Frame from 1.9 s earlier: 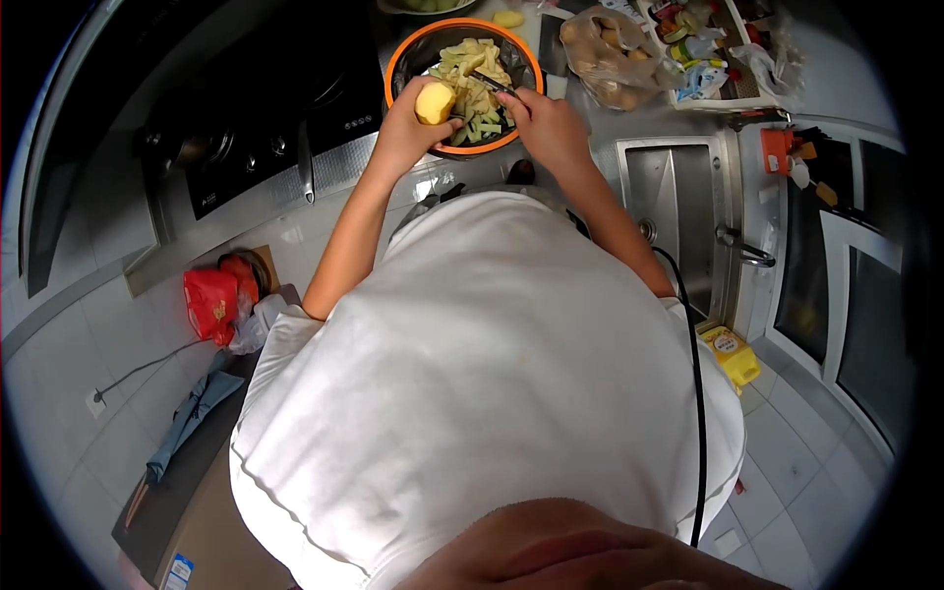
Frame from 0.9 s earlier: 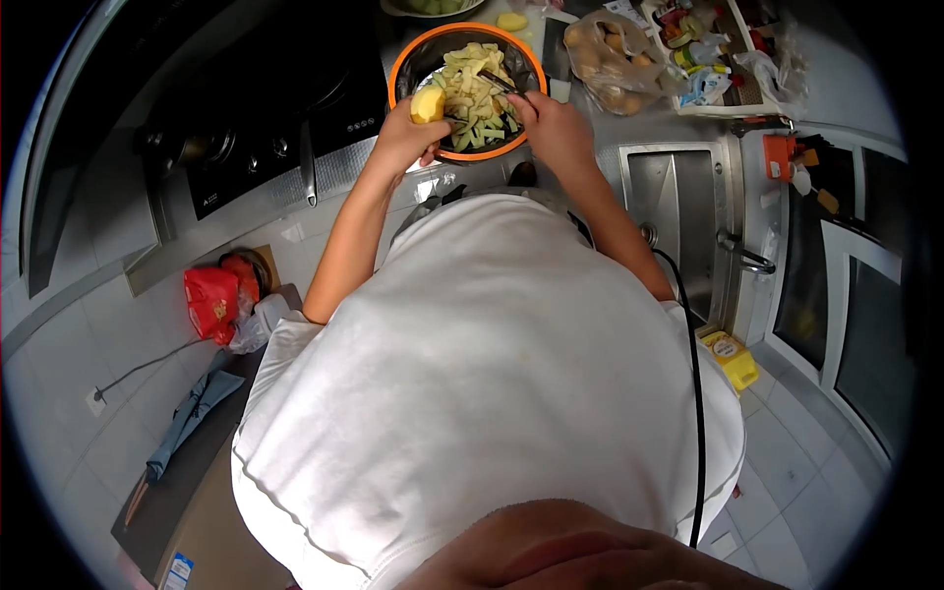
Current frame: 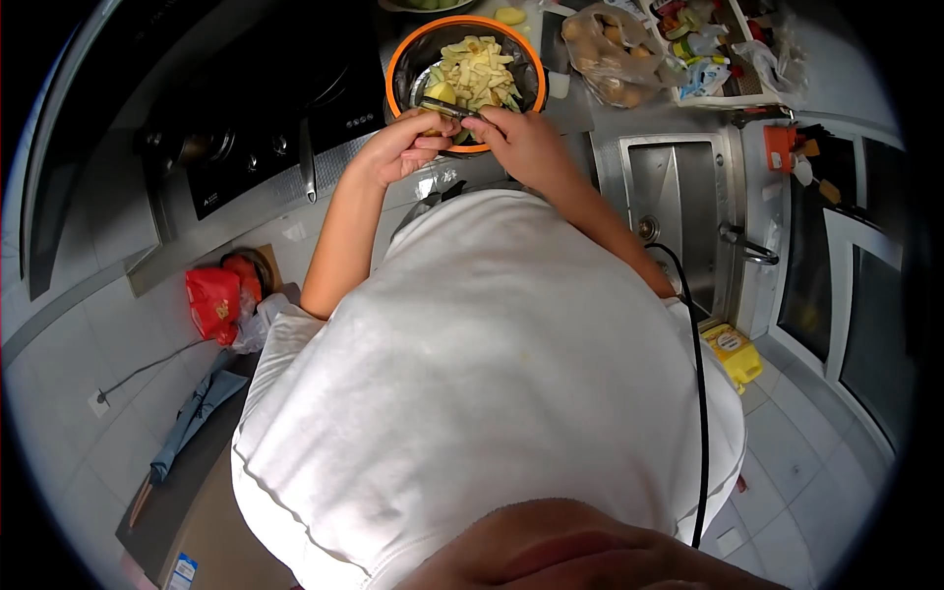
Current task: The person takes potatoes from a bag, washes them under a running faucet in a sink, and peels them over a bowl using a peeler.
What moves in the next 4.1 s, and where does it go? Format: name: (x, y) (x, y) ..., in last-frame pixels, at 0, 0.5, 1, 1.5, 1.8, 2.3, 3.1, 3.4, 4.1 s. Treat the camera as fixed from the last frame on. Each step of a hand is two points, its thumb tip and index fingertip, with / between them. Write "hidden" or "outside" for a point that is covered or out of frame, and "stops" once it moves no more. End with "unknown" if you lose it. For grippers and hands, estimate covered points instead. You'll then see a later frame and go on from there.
partly peeled yellow potato: (437, 102) (430, 99) (478, 80) (469, 69) (447, 64) (445, 69) (439, 110) (431, 107) (444, 109)
metal vegetable peeler: (462, 112) (538, 73) (541, 29) (542, 15) (507, 36) (480, 41) (463, 99) (487, 85) (467, 98)
left hand: (447, 126)/(453, 123) (447, 123)/(449, 108) (497, 100)/(493, 74) (492, 81)/(475, 58) (462, 58)/(461, 49) (456, 74)/(437, 46) (469, 124)/(463, 117) (457, 120)/(449, 108) (465, 122)/(464, 110)
right hand: (470, 123)/(489, 132) (533, 81)/(535, 92) (529, 34)/(537, 34) (526, 19)/(533, 20) (514, 34)/(512, 32) (470, 70)/(464, 61) (476, 110)/(483, 108) (496, 100)/(506, 103) (485, 106)/(491, 104)

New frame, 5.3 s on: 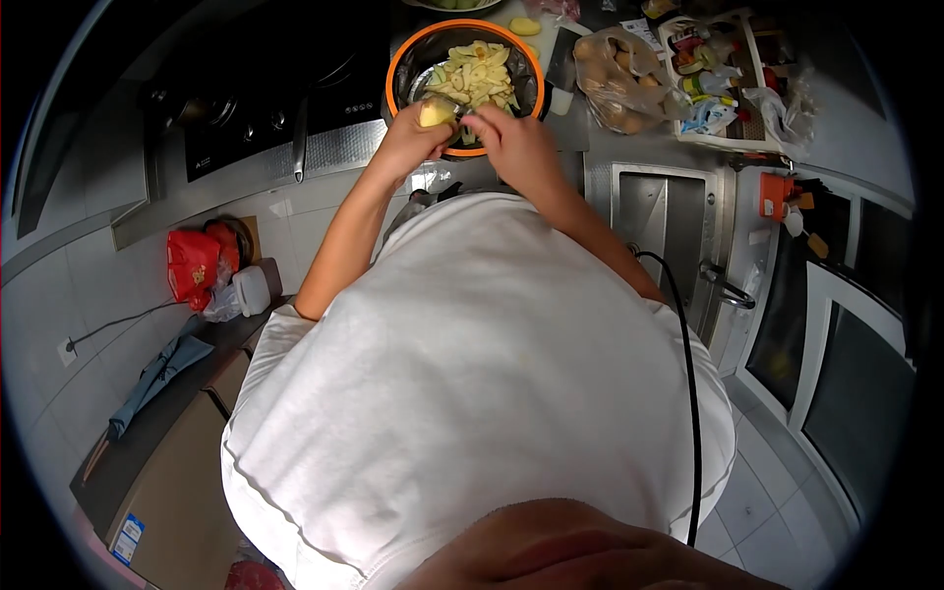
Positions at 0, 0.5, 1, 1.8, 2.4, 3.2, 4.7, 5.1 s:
metal vegetable peeler: (460, 108) (459, 116) (470, 107) (495, 91) (500, 83) (473, 99) (489, 92) (502, 86)
left hand: (455, 131)/(454, 118) (448, 119)/(435, 92) (451, 117)/(438, 93) (456, 125)/(450, 104) (456, 124)/(442, 102) (456, 119)/(444, 97) (457, 109)/(452, 95) (459, 121)/(464, 110)
right hand: (473, 121)/(485, 123) (472, 129)/(487, 130) (477, 122)/(493, 126) (488, 107)/(501, 110) (503, 101)/(514, 105) (484, 112)/(496, 118) (490, 105)/(505, 117) (498, 97)/(513, 107)

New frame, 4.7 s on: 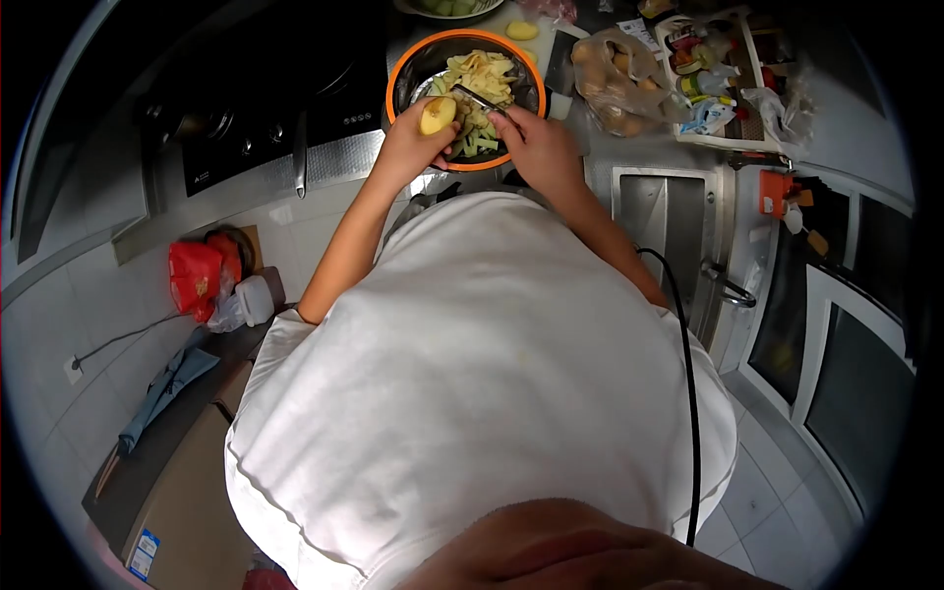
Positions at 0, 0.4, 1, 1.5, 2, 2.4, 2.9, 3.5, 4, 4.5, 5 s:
metal vegetable peeler: (491, 106) (503, 99) (501, 95) (502, 97) (493, 99) (503, 97) (487, 108) (493, 114) (462, 128) (489, 112) (509, 110)
left hand: (459, 124)/(453, 109) (462, 137)/(465, 124) (456, 135)/(466, 117) (454, 140)/(464, 122) (457, 142)/(464, 127) (455, 148)/(464, 131) (456, 149)/(468, 127) (460, 154)/(473, 120) (454, 147)/(462, 108) (454, 140)/(460, 111) (451, 123)/(438, 100)
right hand: (493, 120)/(507, 131) (500, 111)/(514, 120) (503, 114)/(520, 126) (503, 110)/(521, 123) (498, 117)/(516, 130) (501, 115)/(519, 129) (484, 123)/(503, 131) (488, 128)/(508, 132) (474, 141)/(492, 144) (491, 124)/(511, 132) (512, 121)/(534, 127)

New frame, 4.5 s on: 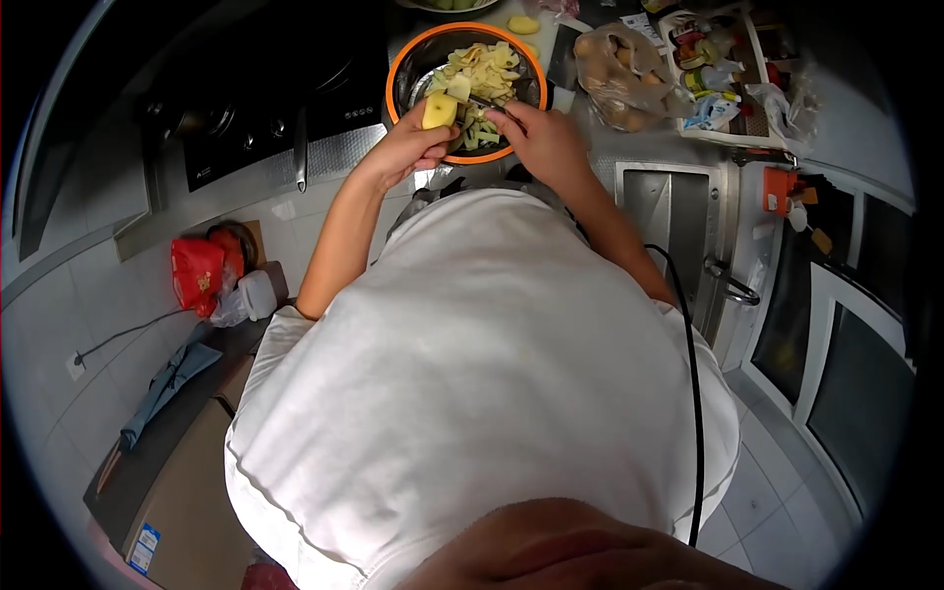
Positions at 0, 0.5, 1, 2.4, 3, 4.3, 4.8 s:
metal vegetable peeler: (490, 105) (511, 103) (472, 112) (481, 102) (497, 92) (486, 111) (502, 101)
left hand: (455, 132)/(461, 104) (451, 115)/(439, 93) (452, 124)/(442, 99) (442, 122)/(425, 99) (446, 119)/(436, 99) (456, 123)/(446, 103) (460, 135)/(454, 117)
right hand: (492, 116)/(512, 125) (513, 114)/(536, 120) (484, 127)/(501, 126) (489, 117)/(502, 126) (500, 107)/(508, 120) (495, 128)/(508, 136) (506, 120)/(522, 129)

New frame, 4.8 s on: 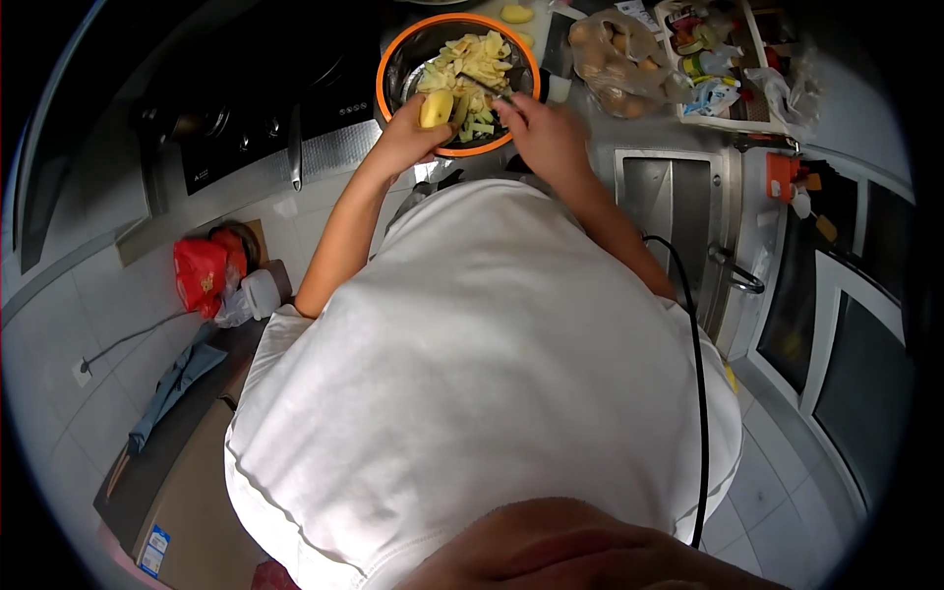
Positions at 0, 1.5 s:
metal vegetable peeler: (493, 91) (510, 63)
right hand: (497, 110)/(515, 118) (511, 83)/(518, 80)

